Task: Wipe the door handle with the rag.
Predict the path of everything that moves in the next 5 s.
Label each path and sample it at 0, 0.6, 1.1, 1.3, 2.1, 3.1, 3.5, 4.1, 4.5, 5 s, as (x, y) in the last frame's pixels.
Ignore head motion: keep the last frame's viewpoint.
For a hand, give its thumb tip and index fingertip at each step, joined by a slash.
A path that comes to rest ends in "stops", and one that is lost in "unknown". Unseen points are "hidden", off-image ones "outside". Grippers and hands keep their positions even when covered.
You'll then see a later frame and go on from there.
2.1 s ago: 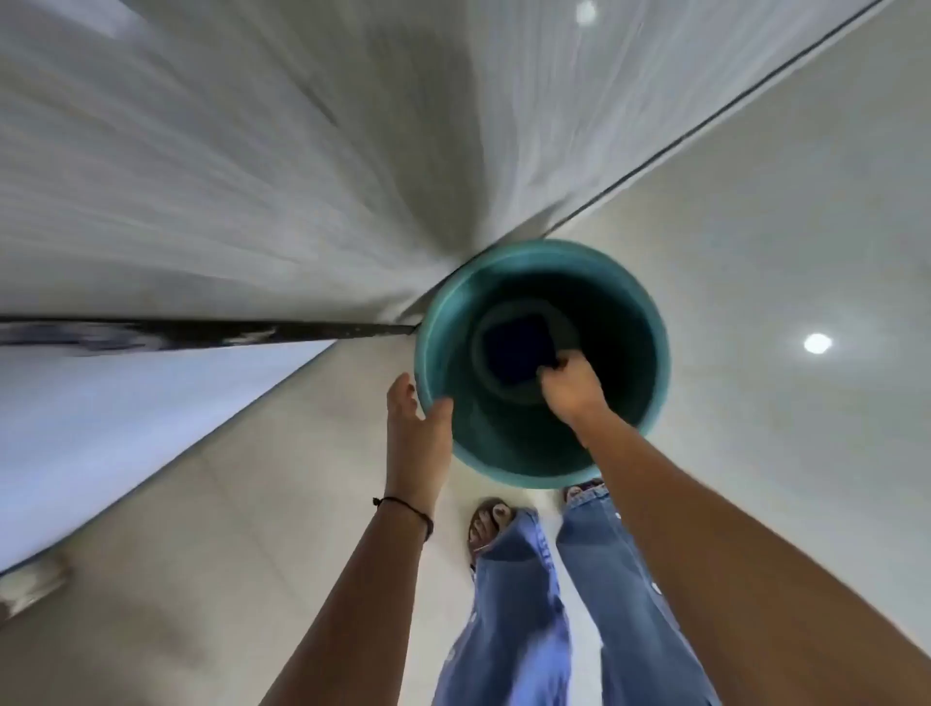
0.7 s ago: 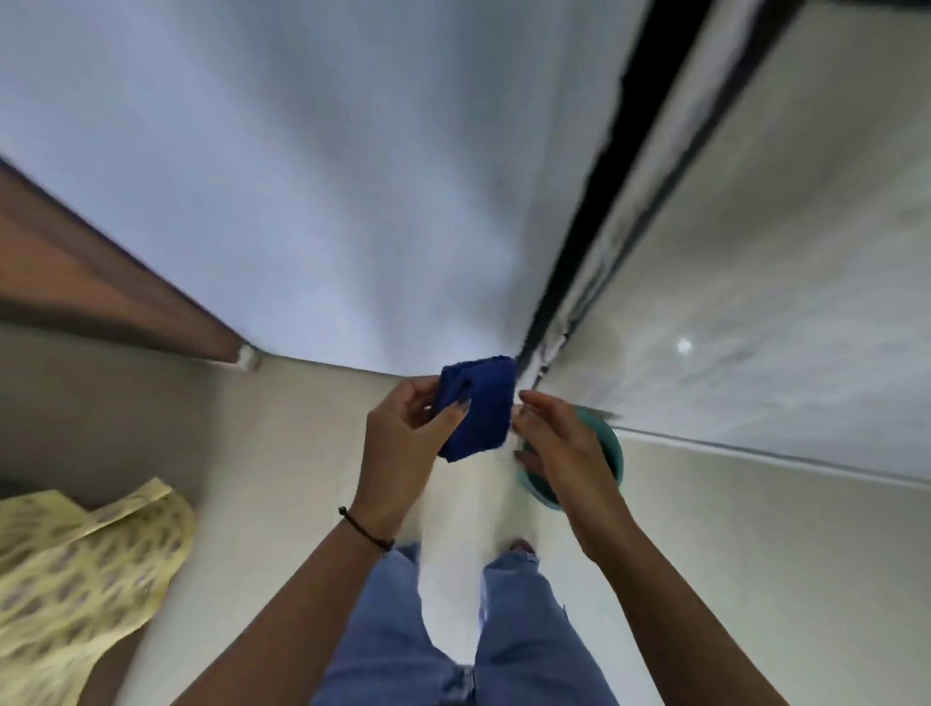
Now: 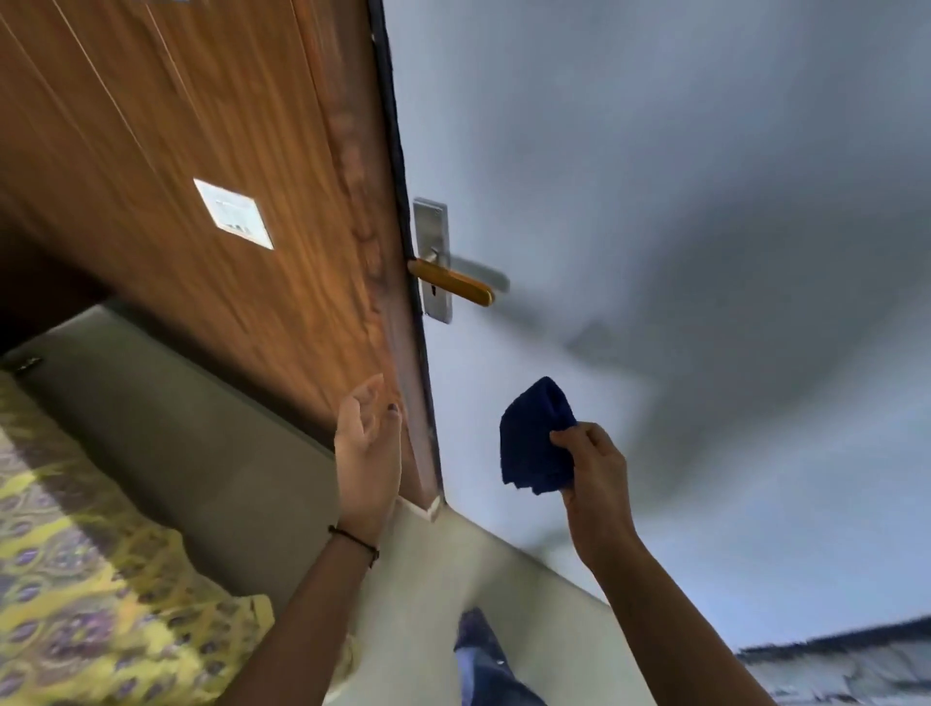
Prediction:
dark blue rag: (535, 437) (425, 250) (428, 258) (436, 264) (463, 284) (444, 297) (426, 294) (406, 298) (460, 308) (437, 299)
left hand: (391, 405)/(381, 376) (359, 224)/(330, 183) (372, 230)/(329, 170) (375, 232)/(336, 168) (376, 230)/(350, 179) (377, 231)/(348, 177) (376, 231)/(351, 179) (372, 231)/(337, 169) (377, 235)/(338, 169) (378, 238)/(337, 173)
right hand: (553, 441)/(550, 438) (417, 279)/(414, 258) (414, 273)/(429, 251) (429, 272)/(450, 255) (461, 290)/(467, 268) (443, 288)/(463, 286) (430, 286)/(447, 287) (417, 281)/(436, 283) (460, 306)/(486, 295) (435, 295)/(465, 282)

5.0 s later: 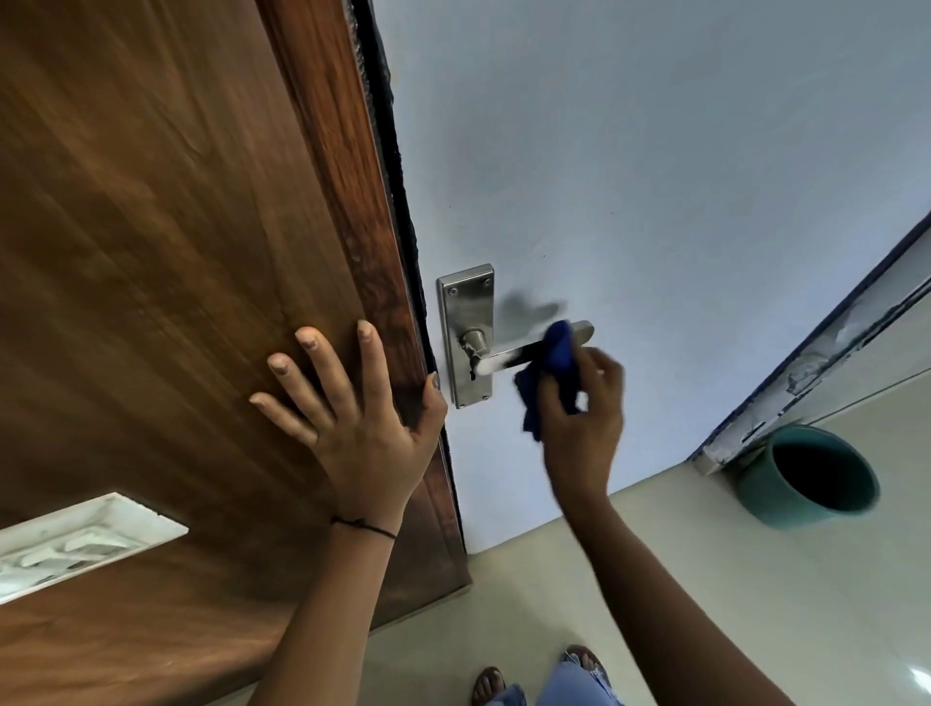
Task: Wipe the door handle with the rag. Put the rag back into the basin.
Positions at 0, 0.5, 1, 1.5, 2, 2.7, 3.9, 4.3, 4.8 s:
dark blue rag: (548, 377) (497, 393) (505, 341) (497, 327) (589, 330) (476, 405) outside outside (864, 464)
left hand: (425, 368)/(352, 321) (424, 368)/(354, 324) (425, 367)/(353, 322) (426, 370)/(353, 321) (426, 372)/(354, 326) (427, 370)/(361, 322) outside outside (852, 462)/(841, 458)
right hand: (549, 374)/(563, 336) (499, 393)/(512, 363) (522, 371)/(513, 322) (505, 333)/(502, 324) (599, 333)/(594, 337) (488, 400)/(491, 374) outside outside (884, 473)/(877, 462)

